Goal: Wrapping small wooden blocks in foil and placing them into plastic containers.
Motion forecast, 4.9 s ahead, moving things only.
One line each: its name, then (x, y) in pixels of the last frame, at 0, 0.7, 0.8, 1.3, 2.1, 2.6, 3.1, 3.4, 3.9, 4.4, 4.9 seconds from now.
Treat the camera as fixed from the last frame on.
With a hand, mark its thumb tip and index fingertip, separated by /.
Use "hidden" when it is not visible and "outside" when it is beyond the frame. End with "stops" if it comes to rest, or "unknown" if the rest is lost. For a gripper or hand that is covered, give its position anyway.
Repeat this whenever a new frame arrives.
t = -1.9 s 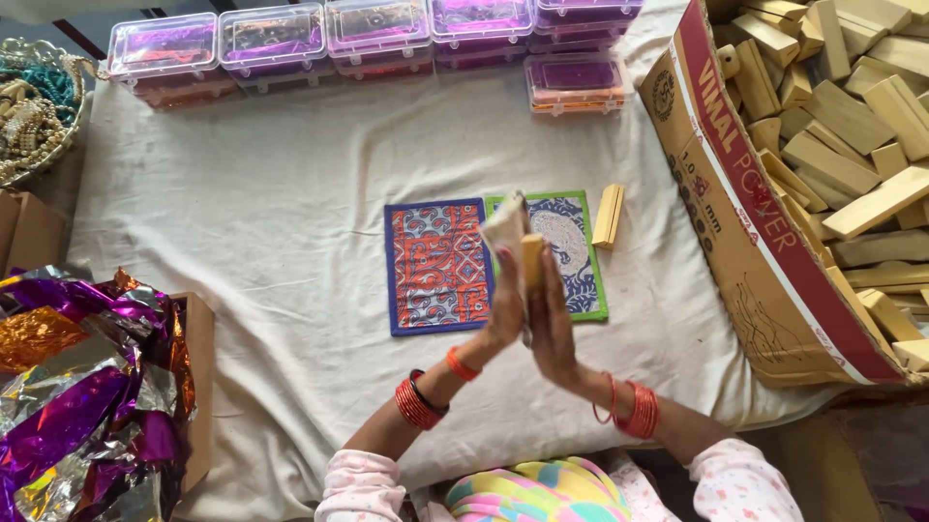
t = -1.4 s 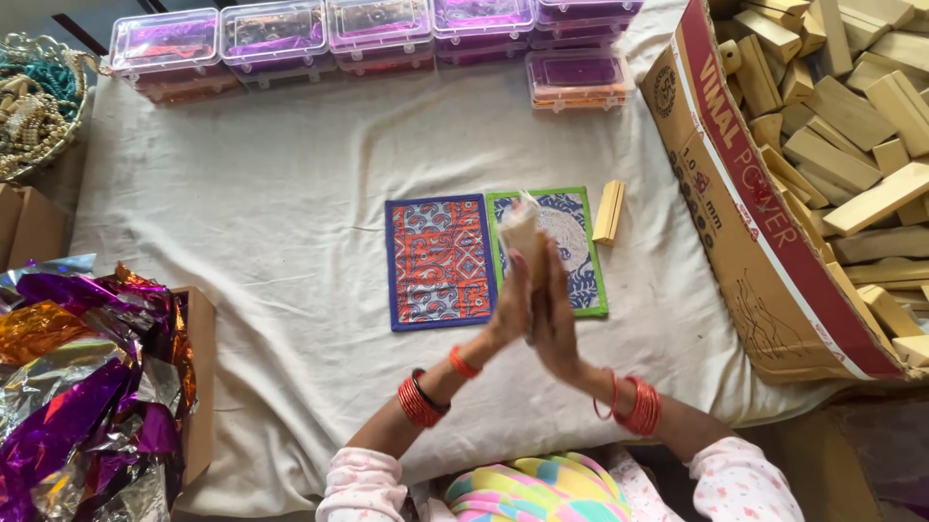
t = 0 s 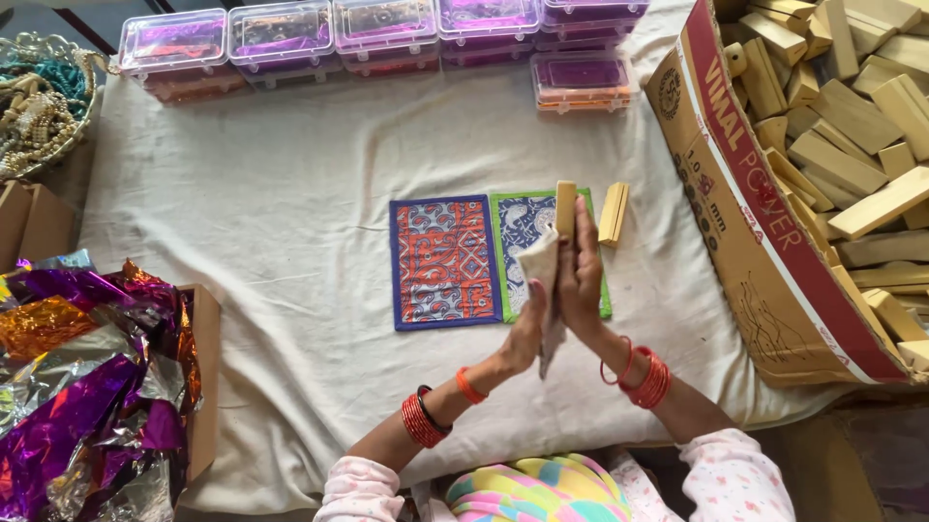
wooden block: (566, 215) (577, 206) (540, 235) (546, 226) (515, 283) (518, 290) (549, 224) (513, 267) (511, 279) (514, 285) (518, 272)
white leaf-print cloth: (544, 283) (529, 271) (513, 257) (527, 266) (489, 232) (490, 235) (518, 260) (492, 234) (481, 223) (488, 228) (491, 225)
left hand: (525, 280)/(544, 253) (506, 259)/(544, 248) (496, 253)/(528, 237) (519, 275)/(534, 247) (473, 247)/(502, 231) (476, 244)/(510, 228) (492, 255)/(520, 234) (478, 249)/(508, 228) (471, 240)/(502, 220) (481, 242)/(513, 235) (478, 241)/(515, 222)
right hand: (562, 244)/(578, 205) (566, 230)/(593, 191) (549, 259)/(575, 215) (551, 252)/(563, 210) (521, 310)/(531, 266) (525, 309)/(537, 267) (551, 248)/(572, 206) (525, 294)/(526, 257) (521, 306)/(515, 273) (526, 305)/(523, 273) (526, 297)/(535, 257)

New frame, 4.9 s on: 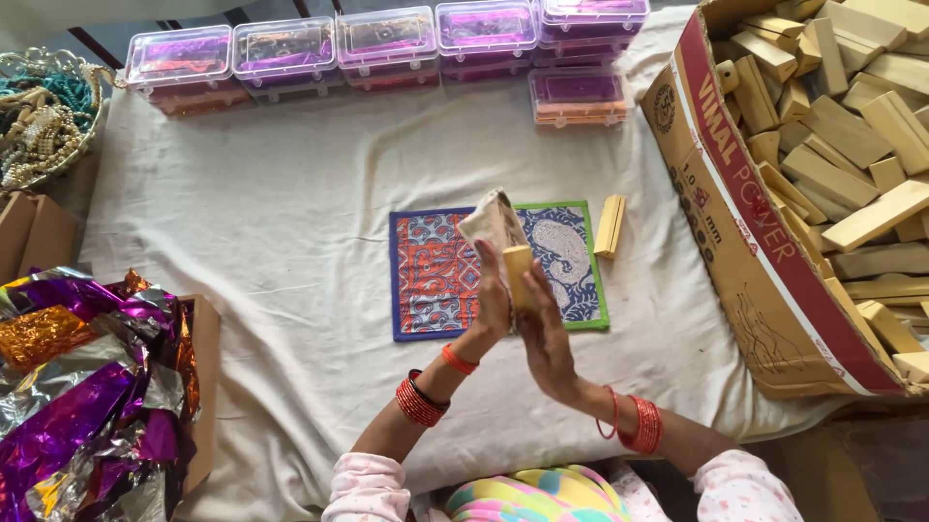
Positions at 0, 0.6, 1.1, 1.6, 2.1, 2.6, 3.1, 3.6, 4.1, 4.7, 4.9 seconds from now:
wooden block: (520, 280) (524, 274) (526, 275) (544, 228) (572, 218) (578, 215) (543, 240) (523, 267) (511, 280) (527, 266) (561, 221)
white leaf-print cloth: (493, 233) (495, 229) (499, 232) (511, 256) (538, 272) (546, 294) (517, 251) (500, 239) (494, 233) (504, 236) (538, 285)
left hand: (480, 249)/(517, 231) (484, 248)/(518, 236) (486, 249)/(512, 231) (480, 251)/(514, 231) (522, 279)/(532, 256) (520, 277)/(541, 263) (502, 264)/(531, 245) (492, 262)/(539, 251) (477, 250)/(515, 240) (491, 256)/(526, 242) (518, 277)/(540, 257)
right hand: (527, 305)/(537, 266) (528, 306)/(535, 265) (527, 309)/(534, 271) (551, 260)/(568, 217) (567, 253)/(592, 213) (572, 243)/(601, 203) (548, 276)/(560, 234) (531, 303)/(543, 261) (521, 311)/(535, 269) (532, 300)/(550, 256) (554, 259)/(575, 216)

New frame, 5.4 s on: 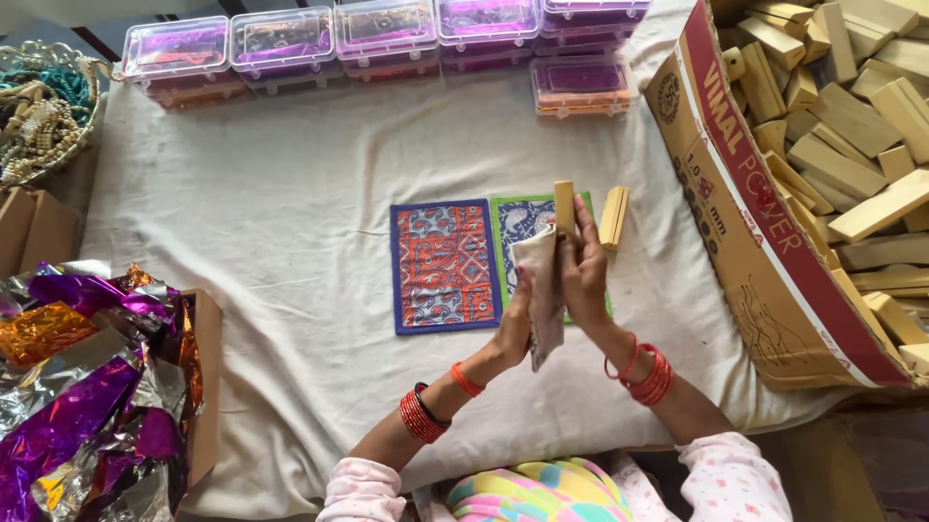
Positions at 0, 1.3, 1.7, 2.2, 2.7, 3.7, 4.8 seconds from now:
wooden block: (565, 215) (560, 220) (525, 265) (520, 276) (510, 287) (622, 181) (536, 208)
white leaf-print cloth: (541, 287) (535, 282) (498, 230) (497, 233) (482, 221) (547, 295) (621, 260)
left hand: (515, 270)/(544, 258) (521, 284)/(537, 264) (488, 253)/(517, 240) (487, 256)/(518, 238) (468, 243)/(506, 224) (513, 278)/(547, 273) (507, 272)/(516, 253)
right hand: (564, 239)/(584, 196) (553, 252)/(570, 210) (526, 299)/(542, 256) (524, 312)/(533, 267) (518, 314)/(523, 272) (610, 201)/(634, 161) (597, 230)/(594, 206)

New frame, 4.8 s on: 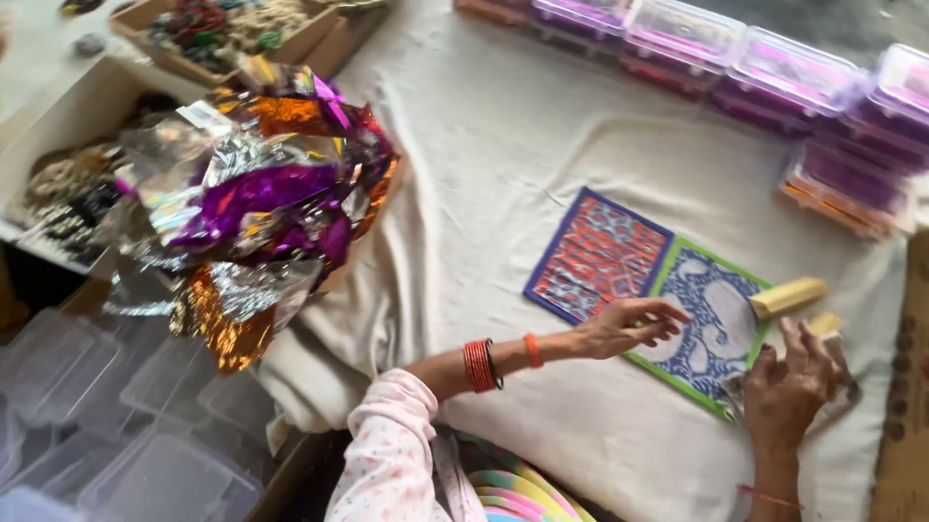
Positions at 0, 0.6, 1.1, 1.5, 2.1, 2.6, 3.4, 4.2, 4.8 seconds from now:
white leaf-print cloth: (813, 394) (832, 408) stops
orange and silver foil sheet: (287, 116) (287, 116) (287, 116) (287, 116) (287, 116) (287, 116) (287, 116) (287, 116) (328, 114)
round cream stone: hidden hidden hidden hidden (320, 176) (320, 176) (303, 159) (248, 151) (272, 173)
left hand: (667, 328)/(686, 318) (248, 146)/(206, 130) (322, 242)/(327, 241) (330, 273)/(332, 238) (325, 201)/(315, 146) (333, 204)/(306, 161) (320, 176)/(299, 138) (280, 165)/(215, 128) (302, 189)/(247, 147)
right hand: (777, 352)/(793, 329) (689, 289)/(680, 268) (363, 130)/(327, 122) (306, 187)/(290, 145) (361, 251)/(334, 246) (368, 253)/(341, 245) (328, 179)/(315, 164) (346, 198)/(328, 184) (347, 195)/(336, 151)

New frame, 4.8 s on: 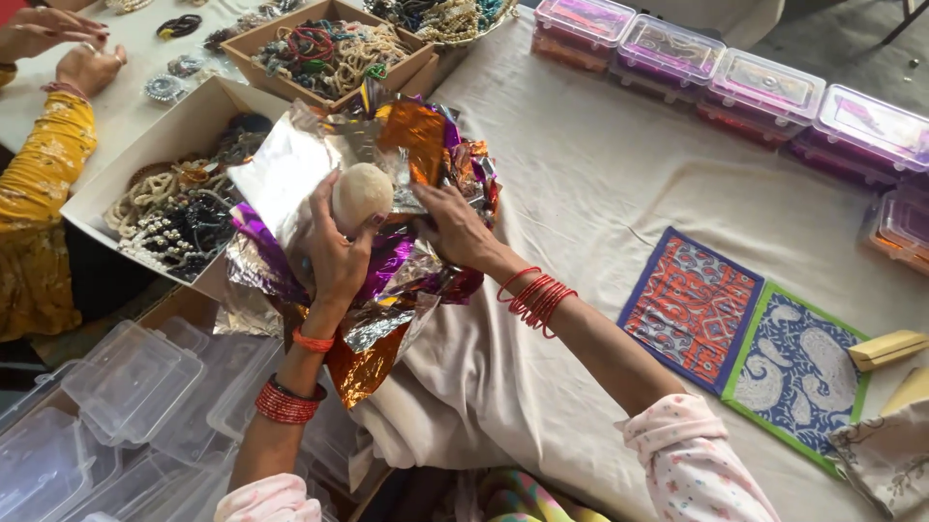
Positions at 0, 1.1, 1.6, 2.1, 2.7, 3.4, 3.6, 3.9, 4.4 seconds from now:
wooden block: (888, 349) (888, 349) (888, 349) (888, 349) (888, 349) (888, 349) (908, 385) (837, 360) (810, 355)
orange and silver foil sheet: (411, 145) (771, 353) (877, 398) (824, 405) (816, 395) (807, 387) (801, 396) (802, 399) (796, 378)
right hand: (416, 222)/(409, 179) (827, 379)/(816, 352) (821, 414)/(861, 368) (818, 405)/(873, 370) (754, 448)/(755, 392) outside/(924, 356) outside/(919, 373) (842, 369)/(870, 353) (810, 376)/(840, 350)

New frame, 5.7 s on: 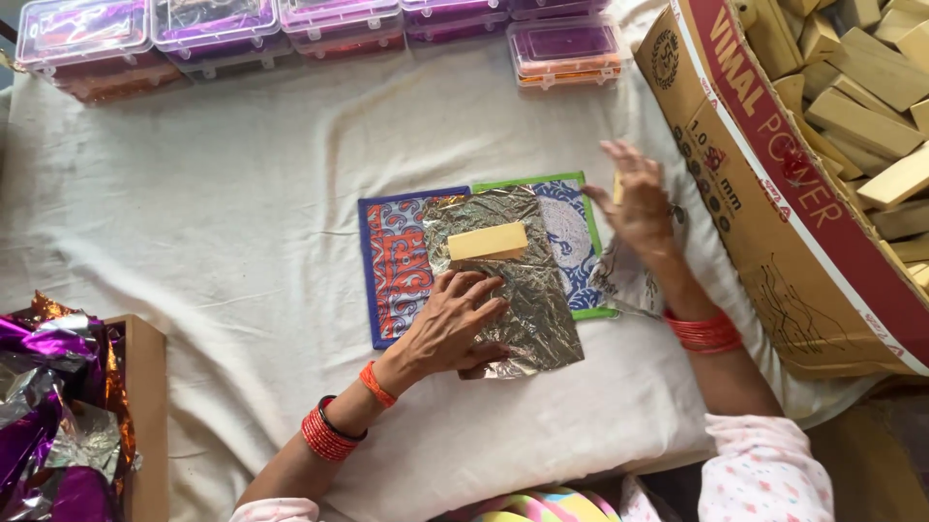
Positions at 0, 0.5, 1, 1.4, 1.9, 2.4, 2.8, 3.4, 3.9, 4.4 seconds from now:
wooden block: (620, 188) (642, 211) (638, 221) (529, 211) (465, 244) (476, 234) (479, 233) (480, 231) (482, 229) (470, 235)
orange and silver foil sheet: (504, 281) (504, 281) (504, 281) (504, 281) (504, 281) (501, 281) (500, 272) (502, 276) (502, 271) (498, 263)
left hand: (508, 351)/(504, 302) (505, 383)/(505, 313) (505, 387)/(509, 314) (505, 386)/(507, 317) (504, 386)/(504, 319) (491, 311)/(490, 300) (473, 288)/(446, 211) (468, 293)/(444, 215) stops
right hand: (579, 193)/(607, 146) (644, 246)/(624, 201) (650, 223)/(640, 209) (546, 220)/(538, 202) (475, 252)/(461, 228) (506, 256)/(488, 206) (511, 253)/(501, 211) (515, 250)/(502, 212) (520, 247)/(506, 212) (484, 257)/(458, 219)

